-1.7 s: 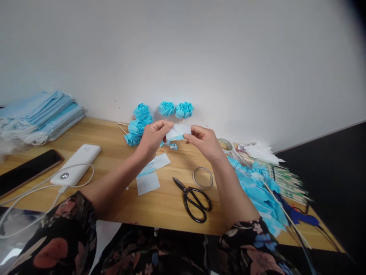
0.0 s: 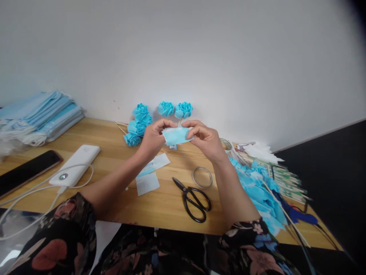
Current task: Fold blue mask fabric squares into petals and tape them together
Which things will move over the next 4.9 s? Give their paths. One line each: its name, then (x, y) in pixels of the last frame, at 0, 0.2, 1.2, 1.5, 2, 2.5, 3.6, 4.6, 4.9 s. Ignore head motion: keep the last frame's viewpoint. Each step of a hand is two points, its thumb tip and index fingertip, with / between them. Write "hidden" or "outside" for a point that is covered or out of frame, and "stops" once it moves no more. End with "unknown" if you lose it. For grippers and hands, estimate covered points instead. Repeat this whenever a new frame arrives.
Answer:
folded blue and white mask fabric square: (177, 136) (177, 136) (179, 137) (179, 138) (179, 140) (180, 135) (165, 145) (169, 149) (169, 150)
left hand: (176, 134)/(175, 128) (177, 134)/(175, 129) (179, 127)/(175, 130) (177, 126)/(173, 131) (183, 131)/(178, 132) (178, 130)/(180, 130) (160, 141)/(166, 140) (167, 150)/(170, 145) (169, 155)/(169, 145)
right hand: (187, 138)/(187, 140) (186, 138)/(188, 140) (187, 130)/(188, 131) (187, 130)/(187, 132) (185, 133)/(185, 135) (187, 130)/(187, 131) (177, 152)/(174, 149) (176, 153)/(177, 153) (176, 154)/(177, 150)

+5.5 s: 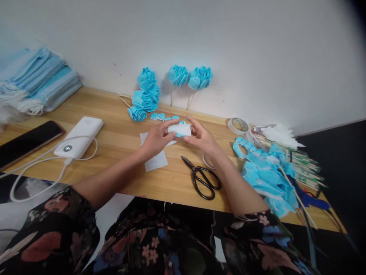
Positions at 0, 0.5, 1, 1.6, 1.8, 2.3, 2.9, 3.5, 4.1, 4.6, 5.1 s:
folded blue and white mask fabric square: (180, 131) (181, 135) (182, 136) (181, 134) (182, 136) (178, 129) (185, 135) (181, 124) (179, 127) (179, 127) (179, 123)
left hand: (179, 134)/(182, 121) (177, 139)/(183, 120) (174, 138)/(180, 118) (177, 133)/(180, 118) (178, 133)/(181, 124) (172, 124)/(171, 126) (181, 131)/(179, 120) (180, 129)/(183, 129) (178, 128)/(181, 130) (174, 125)/(177, 127) (175, 124)/(178, 126)
right hand: (183, 137)/(184, 116) (183, 135)/(179, 128) (188, 128)/(182, 133) (183, 136)/(178, 129) (181, 138)/(178, 128) (185, 136)/(184, 118) (187, 132)/(185, 116) (183, 133)/(186, 116) (185, 134)/(185, 134) (185, 135)/(183, 133) (189, 131)/(189, 131)

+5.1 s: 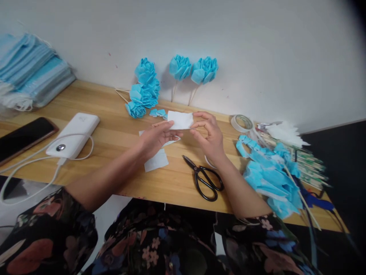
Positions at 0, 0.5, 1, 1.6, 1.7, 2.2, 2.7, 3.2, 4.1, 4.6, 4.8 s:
folded blue and white mask fabric square: (180, 121) (182, 120) (181, 120) (183, 123) (185, 124) (183, 128) (191, 141) (191, 146) stops
thin, nearly empty tape roll: (208, 162) (208, 162) (208, 162) (208, 162) (208, 162) (208, 162) (208, 162) (208, 162) (206, 155) (183, 121) (179, 122)
black scissors: (204, 178) (204, 178) (204, 178) (204, 178) (204, 178) (204, 178) (204, 178) (204, 178) (204, 178) (196, 176) (212, 180)
left hand: (176, 122)/(179, 123) (183, 128)/(184, 123) (180, 125)/(181, 125) (178, 125)/(178, 131) (178, 126)/(178, 132) (178, 129)/(177, 114) (178, 133)/(180, 112) (184, 154)/(191, 155) (196, 159)/(197, 159) (177, 124)/(175, 129) (172, 124)/(174, 131)
right hand: (191, 129)/(191, 129) (191, 127)/(192, 127) (190, 127)/(191, 129) (186, 130)/(190, 112) (187, 130)/(188, 114) (185, 133)/(184, 116) (196, 145)/(191, 127) (206, 145)/(200, 131) (221, 156)/(213, 151) (202, 182)/(199, 170) (204, 186)/(205, 161)

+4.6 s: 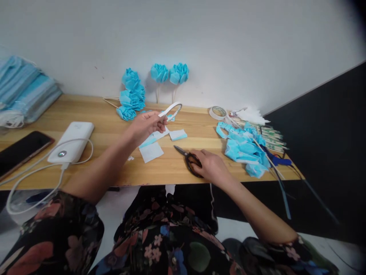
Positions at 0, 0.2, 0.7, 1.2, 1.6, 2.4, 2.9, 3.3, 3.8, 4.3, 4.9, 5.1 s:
thin, nearly empty tape roll: (170, 112) (167, 113) (171, 118) (179, 124) (177, 121) (173, 121) (173, 118) (175, 120) (177, 123) (177, 121) (172, 120) (172, 120)
black scissors: (189, 160) (200, 155) (192, 148) (185, 140) (184, 139) (180, 157) (186, 145) (185, 143) (185, 141) (185, 141) (180, 157) (189, 147)
left hand: (166, 115)/(165, 120) (162, 116)/(164, 122) (166, 123)/(168, 129) (172, 132)/(172, 135) (171, 131)/(172, 135) (167, 125)/(163, 134) (165, 122)/(169, 131) (167, 127)/(168, 136) (169, 129)/(168, 137) (170, 130)/(169, 138) (165, 122)/(164, 134) (165, 122)/(165, 134)
right hand: (195, 163)/(191, 154) (195, 160)/(193, 143) (201, 149)/(172, 147) (190, 141)/(165, 143) (185, 138)/(166, 140) (187, 161)/(161, 159) (188, 146)/(169, 150) (187, 143)/(169, 145) (185, 140)/(166, 142) (184, 139)/(167, 143) (175, 165)/(162, 159) (186, 150)/(171, 150)

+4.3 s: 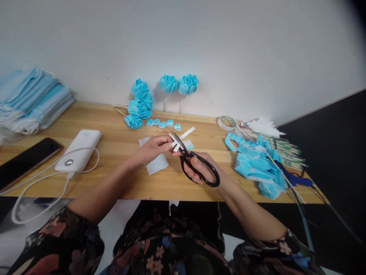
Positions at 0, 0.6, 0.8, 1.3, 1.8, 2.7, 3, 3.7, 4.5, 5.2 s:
black scissors: (192, 159) (186, 176) (196, 164) (194, 160) (195, 159) (187, 179) (196, 171) (195, 166) stops
left hand: (176, 144)/(175, 151) (172, 135)/(169, 146) (171, 135)/(171, 146) (172, 139)/(172, 149) (174, 142)/(170, 152) (175, 140)/(175, 147) (171, 138)/(170, 149) (170, 139)/(170, 152) (170, 142)/(173, 153) (173, 143)/(171, 154)
right hand: (191, 157)/(173, 157) (180, 185)/(167, 175) (193, 169)/(176, 164) (195, 160)/(177, 163) (197, 156)/(175, 159) (177, 185)/(168, 174) (197, 183)/(176, 168) (200, 170)/(176, 166) (196, 167)/(174, 166) (195, 161)/(175, 163)

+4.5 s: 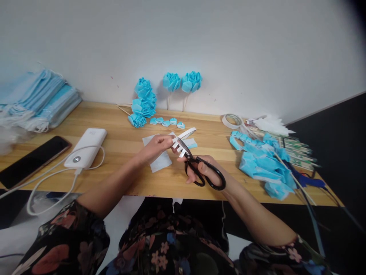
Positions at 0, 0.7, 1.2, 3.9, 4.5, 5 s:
folded blue and white mask fabric square: (192, 143) (192, 143) (192, 143) (186, 146) (181, 141) (191, 136)
thin, nearly empty tape roll: (185, 134) (186, 134) (192, 143) (211, 138) (211, 138) hidden
black scissors: (197, 162) (199, 162) (207, 180) (208, 170) stops
left hand: (173, 140)/(176, 151) (176, 141)/(174, 152) (183, 146)/(176, 153) unknown
right hand: (199, 165)/(177, 164) (198, 160)/(178, 162) (197, 188)/(183, 176) (186, 149)/(182, 146) (184, 140)/(186, 142) (193, 131)/(196, 133)

